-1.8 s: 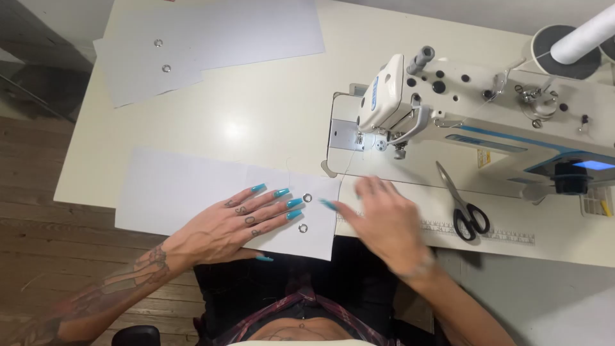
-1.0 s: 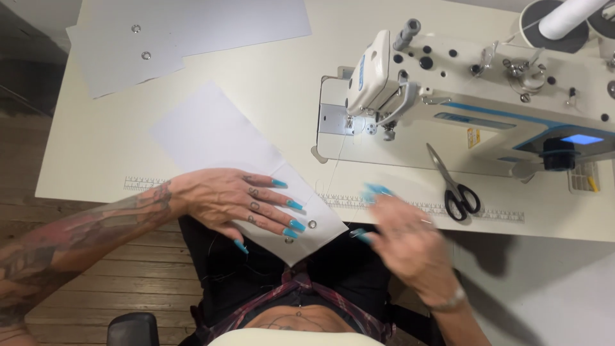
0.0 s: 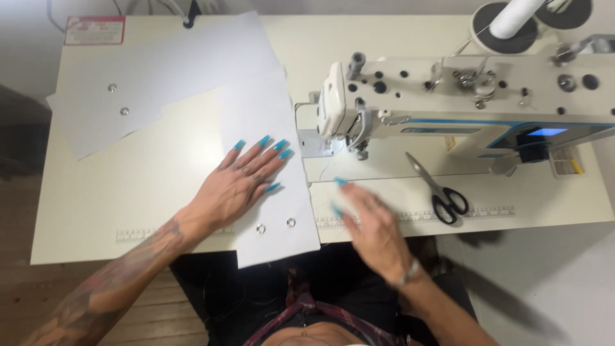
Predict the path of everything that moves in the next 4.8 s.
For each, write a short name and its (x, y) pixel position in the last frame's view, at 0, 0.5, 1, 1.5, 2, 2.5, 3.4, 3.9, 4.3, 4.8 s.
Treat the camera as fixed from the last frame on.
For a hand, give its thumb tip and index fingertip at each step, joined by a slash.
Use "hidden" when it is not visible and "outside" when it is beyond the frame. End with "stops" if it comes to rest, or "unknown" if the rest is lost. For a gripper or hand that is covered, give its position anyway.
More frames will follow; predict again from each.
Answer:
white fabric panel with two eyelets: (267, 161) (235, 197) (221, 195) stops
left hand: (277, 187)/(287, 156) (246, 239)/(262, 206) (233, 241)/(249, 210) (231, 247)/(245, 211) (264, 235)/(265, 188) (296, 205)/(285, 160) (300, 224)/(317, 200) (290, 256)/(311, 231) (285, 261)/(307, 237) (254, 99)/(257, 65)
right hand: (339, 213)/(339, 188) (305, 174)/(298, 168) (322, 217)/(331, 185) (339, 158)/(332, 145) (348, 219)/(343, 203) (337, 155)/(338, 147) (364, 199)/(359, 181) (350, 155)/(341, 145) (317, 185)/(314, 160) (318, 241)/(310, 221)

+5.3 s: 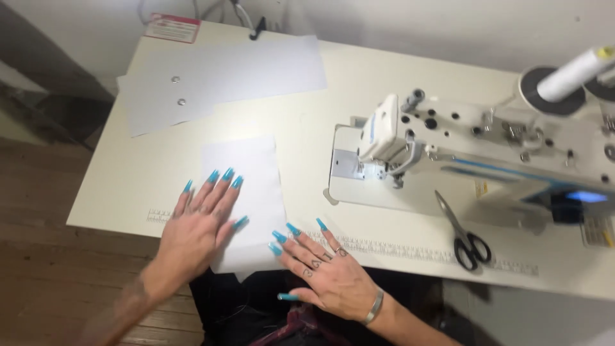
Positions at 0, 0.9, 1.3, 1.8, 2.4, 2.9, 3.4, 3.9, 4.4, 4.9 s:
white fabric panel with two eyelets: (244, 204) (334, 158) (328, 154) (330, 156) (330, 155) (329, 155) (323, 169) (317, 189) (322, 184) (326, 169)
left hand: (243, 220)/(237, 178) (340, 142)/(350, 113) (335, 200)/(344, 169) (339, 207)/(346, 174) (339, 204)/(345, 171) (340, 205)/(347, 172) (336, 237)/(355, 219) (331, 251)/(340, 219) (335, 249)/(336, 213) (336, 231)/(337, 196)
right hand: (287, 294)/(278, 253) (332, 275)/(340, 232) (329, 276)/(337, 232) (329, 282)/(338, 238) (329, 277)/(338, 235) (331, 295)/(337, 248) (357, 292)/(367, 256) (325, 300)/(348, 268) (326, 296)/(350, 264) (327, 281)/(353, 251)

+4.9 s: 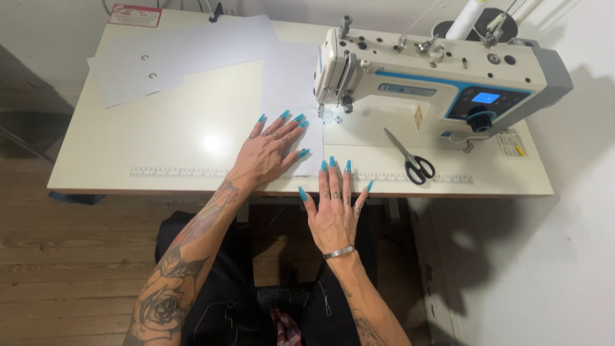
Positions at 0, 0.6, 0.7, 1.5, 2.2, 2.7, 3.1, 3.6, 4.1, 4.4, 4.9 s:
white fabric panel with two eyelets: (291, 106) (294, 91) (294, 88) (295, 67) (287, 57) (249, 70) (235, 119) (237, 119) (221, 155) (214, 161) (214, 151)
black-handled scissors: (409, 159) (409, 159) (409, 159) (409, 159) (409, 159) (409, 159) (409, 159) (412, 159) (424, 166) (374, 199) (319, 147)
left hand: (305, 151)/(303, 127) (311, 133)/(307, 109) (310, 129)/(307, 107) (311, 107)/(309, 87) (300, 92)/(301, 69) (300, 114)/(276, 85) (297, 160)/(277, 116) (301, 164)/(302, 125) (277, 197)/(292, 153) (248, 183)/(263, 161) (249, 171)/(260, 150)
right hand: (304, 194)/(322, 169) (307, 176)/(327, 152) (308, 180)/(330, 154) (306, 189)/(334, 158) (303, 203)/(333, 170) (360, 216)/(367, 194) (418, 193)/(426, 175) (419, 177)/(428, 163) (432, 181)/(440, 172) (369, 217)/(372, 203) (311, 144)/(328, 156)

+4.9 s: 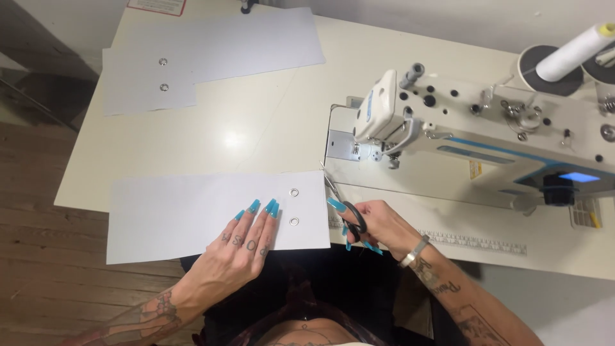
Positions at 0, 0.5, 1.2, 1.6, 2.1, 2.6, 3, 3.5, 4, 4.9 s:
white fabric panel with two eyelets: (219, 213) (219, 205) (200, 227) (202, 236) (209, 234) (224, 244) (264, 280) (310, 316) outside outside
black-handled scissors: (344, 205) (337, 190) (312, 204) (314, 205) (320, 211) (314, 225) (348, 238) (334, 272) (399, 243) outside
left hand: (258, 237)/(274, 216) (258, 233)/(272, 209) (236, 257)/(245, 230) (237, 262)/(246, 236) (235, 260)/(244, 234) (273, 288)/(258, 244) (289, 268)/(285, 258) (316, 326)/(307, 313) outside outside
right hand: (336, 209)/(354, 227) (332, 195)/(347, 214) (304, 212)/(322, 230) (307, 217)/(323, 233) (311, 221)/(320, 233) (302, 253)/(320, 228) (327, 266)/(346, 232) (327, 299)/(351, 264) (383, 262)/(422, 249) outside

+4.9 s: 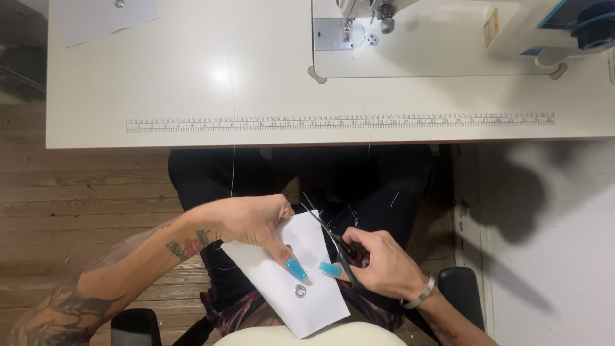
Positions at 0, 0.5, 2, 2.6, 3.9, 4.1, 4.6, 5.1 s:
white fabric panel with two eyelets: (283, 272) (288, 271) (411, 238) (424, 230) (477, 236) (515, 257) (422, 232) (410, 210)
black-handled scissors: (334, 240) (334, 236) (460, 220) (511, 217) (611, 204) outside (488, 173) (435, 259)
left hand: (294, 267)/(292, 260) (297, 269)/(300, 260) (379, 203)/(362, 205) (319, 155)/(314, 179) (344, 173)/(346, 146) (434, 275)/(453, 190) (382, 207)/(366, 227) (378, 184)/(366, 199)
right hand: (325, 268)/(349, 263) (324, 262)/(346, 260) (416, 241)/(430, 232) (452, 235)/(471, 237) (543, 237)/(556, 210) (556, 258)/(578, 243) (475, 200)/(486, 187) (461, 270)/(423, 273)

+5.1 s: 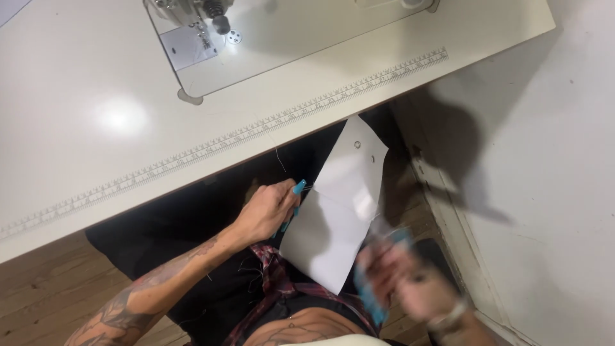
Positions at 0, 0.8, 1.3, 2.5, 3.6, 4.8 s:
white fabric panel with two eyelets: (334, 207) (349, 211) (343, 208) (53, 218) outside outside
black-handled scissors: (377, 245) (323, 212) (370, 217) (266, 183) (302, 211) (331, 215)
left hand: (298, 188)/(293, 208) (306, 199)/(298, 220) (231, 198)/(235, 196) (42, 250)/(64, 268) outside (128, 311)/(120, 292)
right hand: (403, 248)/(370, 264) (333, 221)/(307, 243) (369, 225)/(352, 227) (212, 240)/(223, 187) (275, 235)/(283, 229) (314, 243)/(308, 248)

